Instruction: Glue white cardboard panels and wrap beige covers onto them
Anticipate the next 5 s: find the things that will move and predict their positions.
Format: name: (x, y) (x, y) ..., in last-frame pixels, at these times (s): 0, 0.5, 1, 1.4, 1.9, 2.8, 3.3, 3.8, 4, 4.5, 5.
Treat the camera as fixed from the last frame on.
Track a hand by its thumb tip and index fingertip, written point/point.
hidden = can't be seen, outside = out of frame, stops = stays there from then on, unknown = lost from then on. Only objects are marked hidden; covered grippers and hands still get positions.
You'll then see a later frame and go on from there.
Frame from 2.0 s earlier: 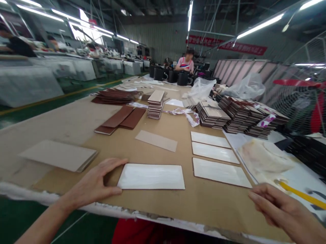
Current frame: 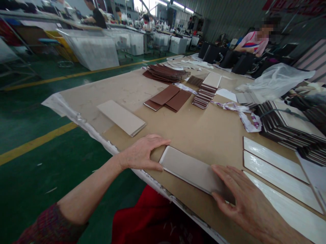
left hand: (164, 172)/(173, 142) (164, 169)/(173, 143) (164, 169)/(172, 148) (164, 170)/(173, 148) (164, 170)/(173, 148) (163, 167)/(171, 149) (162, 167)/(170, 149) (162, 167)/(170, 151) (162, 167)/(173, 153) (160, 169)/(171, 155) (158, 168)/(169, 154)
right hand: (220, 188)/(212, 168) (218, 188)/(209, 168) (216, 187)/(208, 168) (214, 186)/(208, 168) (214, 187)/(207, 169) (213, 193)/(207, 178) (212, 193)/(207, 180) (210, 193)/(206, 181) (204, 201)/(204, 181) (218, 211)/(216, 184) (239, 214)/(232, 187)

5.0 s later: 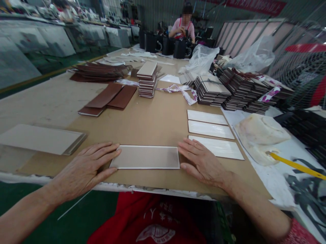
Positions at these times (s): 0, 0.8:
white cardboard panel: (146, 157) (137, 178)
beige cover sheet: (146, 157) (138, 178)
left hand: (113, 170)/(121, 151) (105, 172)/(116, 149)
right hand: (182, 167)/(177, 150) (172, 183)/(155, 175)

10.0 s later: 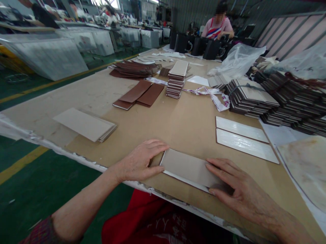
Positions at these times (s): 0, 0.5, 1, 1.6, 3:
left hand: (164, 169)/(173, 147) (164, 170)/(174, 151) (163, 168)/(172, 156) stops
right hand: (215, 186)/(206, 166) (214, 187)/(205, 167) (214, 192)/(205, 169) (231, 201)/(226, 172) (226, 204)/(222, 178)

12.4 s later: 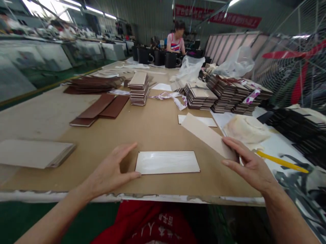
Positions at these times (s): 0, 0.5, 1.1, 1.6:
beige cover sheet: (209, 137) (173, 158) (165, 160) (164, 160)
right hand: (222, 160)/(222, 140) (190, 167)/(183, 150) (183, 167)/(176, 150) (182, 167)/(175, 151)

